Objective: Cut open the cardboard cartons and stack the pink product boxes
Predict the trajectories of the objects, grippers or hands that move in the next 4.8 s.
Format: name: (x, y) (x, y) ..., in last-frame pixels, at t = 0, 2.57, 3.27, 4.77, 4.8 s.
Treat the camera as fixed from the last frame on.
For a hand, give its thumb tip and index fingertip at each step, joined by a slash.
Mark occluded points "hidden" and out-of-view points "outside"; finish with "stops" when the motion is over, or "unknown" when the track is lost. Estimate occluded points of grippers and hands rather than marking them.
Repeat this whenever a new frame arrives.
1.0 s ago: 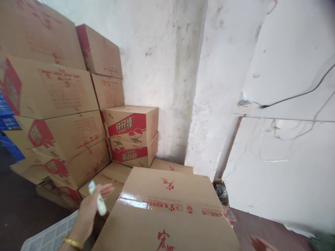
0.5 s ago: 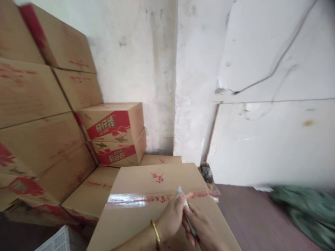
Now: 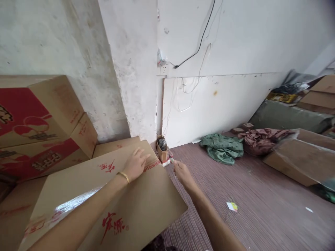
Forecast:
small white utility knife: (170, 162) (42, 224) outside outside outside
left hand: (143, 160)/(150, 156) (29, 212)/(63, 210) outside outside outside
right hand: (173, 160)/(173, 170) (88, 204)/(84, 204) (35, 233)/(39, 231) (39, 219)/(39, 222) (39, 218)/(40, 222)

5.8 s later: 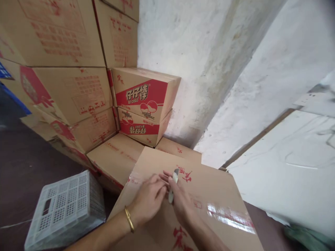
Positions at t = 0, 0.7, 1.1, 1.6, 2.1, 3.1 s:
small white utility knife: (173, 186) (148, 180) (139, 180) (142, 182) (145, 184) (189, 201)
left hand: (161, 182)/(164, 186) (128, 190)/(128, 192) (128, 186)/(129, 192) (129, 185)/(129, 191) (129, 185)/(128, 191) (133, 181)/(129, 190)
right hand: (168, 175)/(162, 175) (152, 183)/(151, 183) (140, 181)/(143, 183) unknown

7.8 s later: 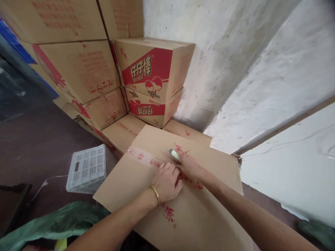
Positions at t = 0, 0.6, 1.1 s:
small white utility knife: (175, 155) (180, 142) (187, 136)
left hand: (179, 179)/(177, 176) (182, 167)/(179, 172) (184, 168)/(182, 175)
right hand: (176, 166)/(173, 158) (178, 146)/(181, 145) (181, 140)/(185, 141)

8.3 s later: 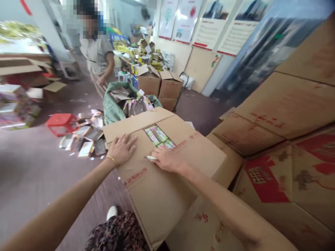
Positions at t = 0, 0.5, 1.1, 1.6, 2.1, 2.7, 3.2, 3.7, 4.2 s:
small white utility knife: (152, 158) (135, 170) (131, 174) (133, 178) (127, 179) (124, 179) (165, 148) (160, 150) (154, 156)
left hand: (135, 146)/(136, 138) (132, 147)/(134, 140) (131, 148)/(133, 142) (130, 149)/(132, 143) (129, 150)/(131, 144) (127, 147)/(130, 141) (138, 147)/(139, 139) (154, 148)/(152, 138) (150, 149)/(150, 139)
right hand: (150, 161)/(153, 162) (134, 173)/(139, 173) (129, 177)/(135, 176) (130, 182)/(132, 180) (123, 183)/(129, 182) (120, 186)/(127, 180) (161, 148)/(164, 150) (157, 150)/(160, 152) (151, 156)/(155, 161)

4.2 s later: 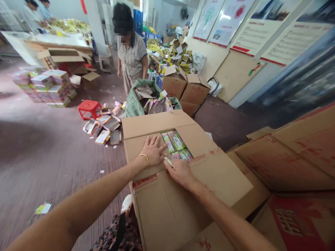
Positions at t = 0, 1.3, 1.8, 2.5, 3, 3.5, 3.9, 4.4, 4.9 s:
small white utility knife: (169, 162) (160, 172) (162, 176) (157, 177) (160, 179) (151, 178) (166, 198) (163, 170) (188, 164)
taped brown cardboard carton with red print: (181, 174) (181, 174) (181, 174) (181, 174) (181, 174) (181, 174) (177, 198) (177, 176) (179, 168)
left hand: (166, 155)/(168, 144) (158, 150)/(161, 145) (156, 151)/(159, 146) (155, 151)/(158, 147) (156, 152)/(158, 150) (155, 152)/(158, 148) (155, 154)/(157, 148) (155, 137)/(157, 136) (202, 132)/(203, 130)
right hand: (166, 162)/(168, 168) (157, 172)/(161, 177) (159, 176)/(163, 182) (155, 177)/(160, 183) (155, 180)/(160, 186) (147, 178)/(152, 185) (157, 192)/(163, 200) (160, 170)/(162, 173) (188, 165)/(186, 163)

